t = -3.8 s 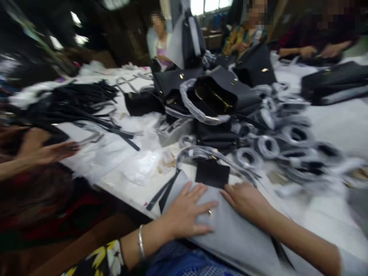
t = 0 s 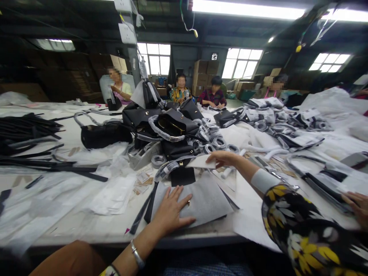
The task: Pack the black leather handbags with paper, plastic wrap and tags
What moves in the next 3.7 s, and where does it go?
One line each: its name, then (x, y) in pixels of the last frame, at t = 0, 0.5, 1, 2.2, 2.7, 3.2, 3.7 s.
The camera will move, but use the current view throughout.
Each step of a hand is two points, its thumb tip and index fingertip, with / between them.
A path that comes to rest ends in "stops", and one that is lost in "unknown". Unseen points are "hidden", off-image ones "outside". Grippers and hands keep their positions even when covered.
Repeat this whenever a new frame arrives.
white rectangular foam strip: (202, 162) (199, 174) (194, 192) hidden hidden (193, 198) (192, 198)
black leather handbag with gold clasp: (187, 196) (194, 203) (192, 200) (189, 196) (186, 196) (190, 197) (189, 197)
translucent white wrapping paper sheet: (190, 202) (197, 209) (195, 204) (190, 203) (186, 204) (192, 203) (190, 202)
left hand: (195, 221)/(192, 195) (195, 226)/(193, 200) (195, 225)/(192, 200) (194, 224)/(187, 194) (192, 223)/(186, 195) (188, 224)/(178, 213) (198, 218)/(197, 197)

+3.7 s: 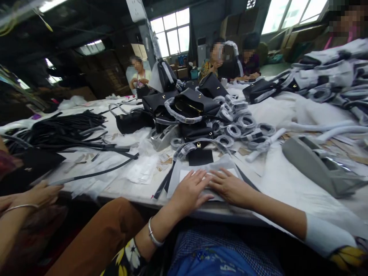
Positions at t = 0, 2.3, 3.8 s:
left hand: (211, 196)/(211, 177) (205, 197)/(213, 185) (208, 190)/(213, 180)

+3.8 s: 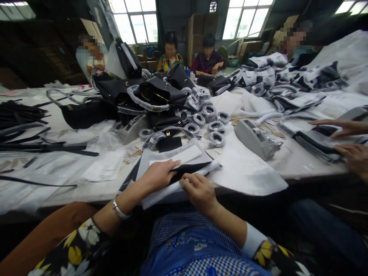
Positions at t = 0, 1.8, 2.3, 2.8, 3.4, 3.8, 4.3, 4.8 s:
white rectangular foam strip: (176, 158) (186, 159) (175, 162) (168, 160) (167, 159) (165, 158) stops
black leather handbag with gold clasp: (174, 165) (179, 161) (174, 164) (169, 165) (168, 163) (166, 163) stops
translucent white wrapping paper sheet: (174, 163) (180, 163) (173, 166) (165, 166) (163, 165) (161, 164) stops
left hand: (175, 171)/(180, 162) (182, 176)/(185, 163) (179, 174)/(186, 163) (179, 176)/(181, 161) (174, 174)/(179, 159) (174, 172)/(178, 156) (173, 170)/(176, 155) (173, 169)/(175, 154)

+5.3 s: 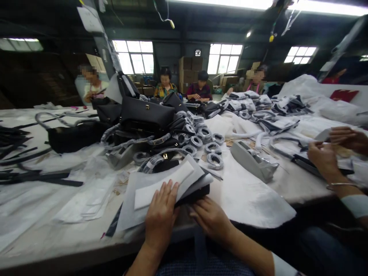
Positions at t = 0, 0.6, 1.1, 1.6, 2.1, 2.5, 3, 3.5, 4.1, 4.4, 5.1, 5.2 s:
white rectangular foam strip: (165, 185) (177, 196) (176, 200) (183, 172) (203, 152) stops
black leather handbag with gold clasp: (166, 191) (173, 198) (172, 197) (173, 195) (171, 192) (172, 192) (169, 178) (171, 179) (174, 194) (173, 193) (171, 184) (171, 183)
translucent white wrapping paper sheet: (161, 192) (173, 203) (172, 203) (174, 198) (172, 195) (173, 194) (170, 178) (171, 180) (174, 196) (174, 195) (171, 185) (171, 184)
left hand: (171, 202)/(177, 185) (183, 214)/(189, 199) (181, 213)/(188, 198) (184, 216)/(191, 199) (185, 221)/(182, 193) (163, 218)/(173, 206) (164, 174)/(166, 174) (167, 199)/(169, 176) (163, 229)/(175, 203) (160, 214)/(172, 203) (168, 180)/(164, 175) (167, 179)/(162, 175)
right hand: (193, 215)/(188, 208) (181, 165)/(180, 165) (180, 191)/(175, 183) (195, 170)/(184, 160) (187, 214)/(177, 191) (187, 209)/(175, 187) (180, 179)/(173, 165) (185, 192)/(173, 175) (193, 222)/(176, 200) (190, 205)/(177, 198) (177, 182)/(176, 174) (177, 180)/(177, 173)

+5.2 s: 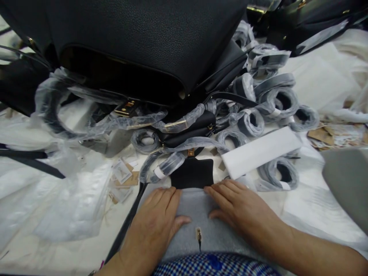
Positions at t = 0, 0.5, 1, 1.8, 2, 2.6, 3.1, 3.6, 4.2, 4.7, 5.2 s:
black leather handbag with gold clasp: (197, 224) (197, 227) (197, 224) (201, 233) (200, 230) (197, 243) (200, 244) (197, 245) (196, 244) (201, 249) (201, 248)
translucent white wrapping paper sheet: (198, 228) (198, 231) (198, 228) (212, 240) (210, 240) (200, 251) (202, 263) (199, 260) (198, 251) (203, 256) (203, 252)
left hand: (191, 220)/(180, 194) (189, 217)/(183, 204) (181, 201)/(184, 191) outside/(199, 223) outside/(198, 224) outside/(192, 230) outside/(209, 274) outside/(206, 269) outside/(208, 274) (183, 271)/(208, 269) outside/(213, 269)
right hand: (207, 212)/(205, 191) (216, 209)/(206, 199) (209, 196)/(202, 185) (194, 164)/(194, 156) (189, 158)/(190, 154) (208, 248)/(190, 245) (207, 241)/(193, 237) (199, 245)/(198, 235) (213, 271)/(205, 234) outside outside

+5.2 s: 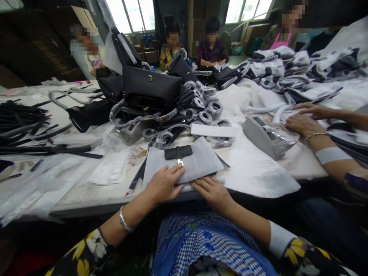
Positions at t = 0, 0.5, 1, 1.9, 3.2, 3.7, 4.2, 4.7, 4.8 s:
white rectangular foam strip: (213, 131) (213, 131) (213, 131) (212, 132) (182, 163) (180, 161) stops
black leather handbag with gold clasp: (181, 163) (183, 161) (181, 163) (181, 162) (177, 164) (172, 163) (168, 163) (181, 164) (181, 164)
translucent white wrapping paper sheet: (182, 165) (184, 164) (182, 166) (181, 166) (177, 167) (171, 168) (169, 167) (181, 167) (181, 167)
left hand: (179, 184)/(187, 170) (177, 177)/(187, 169) (175, 178)/(185, 170) (179, 179)/(193, 169) (186, 179)/(189, 172) (182, 190)/(188, 182) (182, 178)/(189, 165) (178, 179)/(190, 165) (182, 179)/(189, 164)
right hand: (198, 192)/(190, 185) (193, 181)/(186, 178) (204, 181)/(192, 175) (217, 143)/(210, 136) (186, 168)/(177, 166) unknown

